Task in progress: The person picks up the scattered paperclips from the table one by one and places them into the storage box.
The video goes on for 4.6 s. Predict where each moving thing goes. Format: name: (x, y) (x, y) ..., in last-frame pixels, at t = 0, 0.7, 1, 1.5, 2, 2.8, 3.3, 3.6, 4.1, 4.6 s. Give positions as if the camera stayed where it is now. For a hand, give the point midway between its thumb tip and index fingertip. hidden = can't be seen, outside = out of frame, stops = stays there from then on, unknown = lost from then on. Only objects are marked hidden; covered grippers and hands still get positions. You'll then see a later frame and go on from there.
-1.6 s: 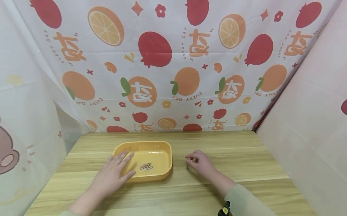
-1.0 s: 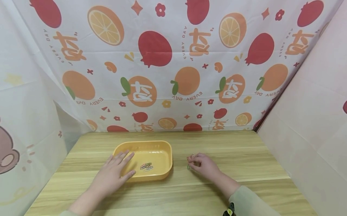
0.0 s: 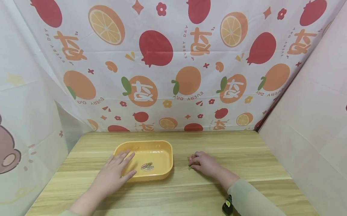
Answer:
green paperclip: (190, 167) (187, 166) (187, 166) (188, 164) (189, 162) (188, 154) (172, 149) (156, 151) (147, 153) (145, 159)
right hand: (181, 168) (179, 167) (180, 167) (180, 166) (180, 164) (180, 156) (163, 151) (148, 153) (139, 156) (138, 161)

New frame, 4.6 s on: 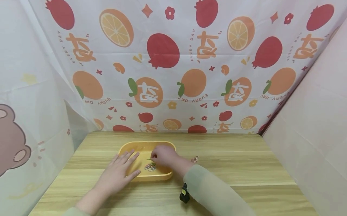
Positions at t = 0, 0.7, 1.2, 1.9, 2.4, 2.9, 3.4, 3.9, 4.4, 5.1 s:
right hand: (142, 161) (147, 162) (146, 161) (150, 156) (172, 156) (190, 161) stops

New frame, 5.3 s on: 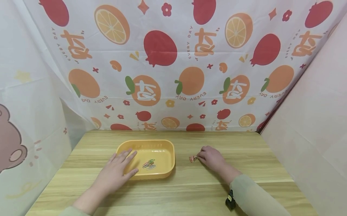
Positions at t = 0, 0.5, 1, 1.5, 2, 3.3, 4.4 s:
yellow paperclip: (196, 157) (196, 157) (195, 155) (190, 151) (177, 147) (148, 162) (149, 160)
right hand: (188, 159) (188, 158) (186, 156) (181, 153) (168, 149) (140, 163) (138, 159)

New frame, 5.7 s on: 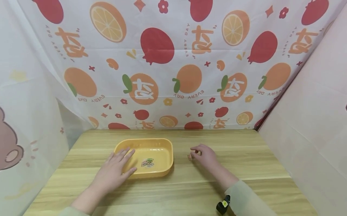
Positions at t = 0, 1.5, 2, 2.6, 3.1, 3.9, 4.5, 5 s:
reddish-brown paperclip: hidden (193, 156) (193, 156) (193, 154) (190, 152) (169, 147) (152, 148) (147, 150)
right hand: (181, 152) (185, 158) (186, 158) (186, 157) (181, 154) (161, 149) (143, 150) (138, 154)

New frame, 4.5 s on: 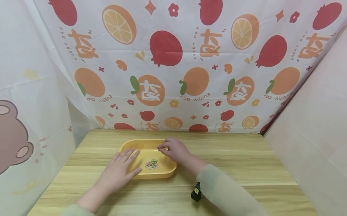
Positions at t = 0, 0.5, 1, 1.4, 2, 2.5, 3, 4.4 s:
reddish-brown paperclip: (157, 149) (153, 151) (153, 157) stops
right hand: (148, 151) (143, 154) (147, 158) (148, 159) (147, 157) (147, 153) (159, 149) (187, 161)

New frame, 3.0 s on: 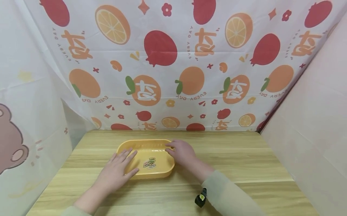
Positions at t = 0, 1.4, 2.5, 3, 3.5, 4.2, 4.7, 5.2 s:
red paperclip: (193, 158) (193, 158) (193, 158) (193, 158) (194, 158) (196, 154) (186, 149) (165, 145)
right hand: (156, 149) (184, 160) (185, 161) (186, 161) (186, 160) (187, 156) (177, 151) (156, 147)

